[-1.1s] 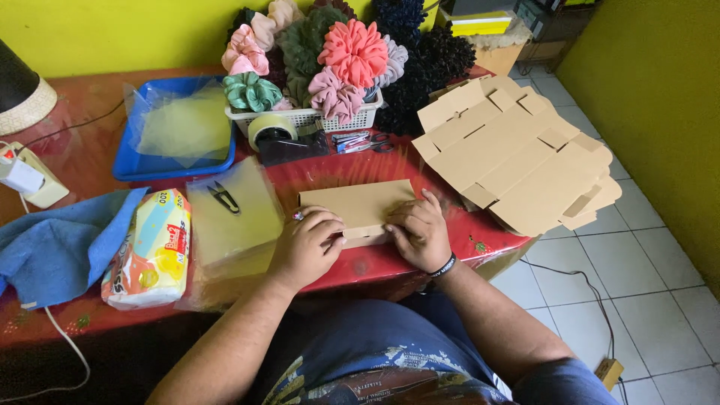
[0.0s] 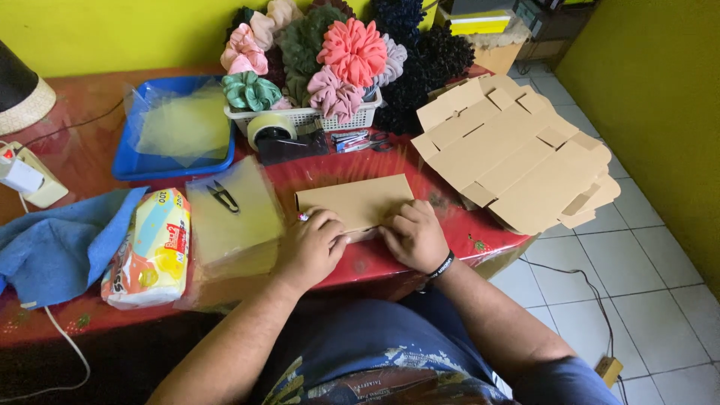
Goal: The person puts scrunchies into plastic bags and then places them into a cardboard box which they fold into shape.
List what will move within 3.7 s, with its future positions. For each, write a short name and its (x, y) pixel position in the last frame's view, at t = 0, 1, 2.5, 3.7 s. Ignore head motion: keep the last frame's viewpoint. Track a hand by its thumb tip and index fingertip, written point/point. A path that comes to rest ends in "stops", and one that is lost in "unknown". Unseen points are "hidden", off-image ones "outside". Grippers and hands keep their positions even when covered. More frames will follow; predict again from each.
folded brown cardboard box: (356, 207) (358, 210) (136, 112) (159, 111)
left hand: (344, 235)/(342, 234) (321, 241)/(313, 219) (116, 131)/(102, 131) (178, 137)/(149, 127)
right hand: (382, 227)/(387, 226) (407, 218)/(409, 201) (415, 222)/(411, 214) (414, 225)/(410, 217)

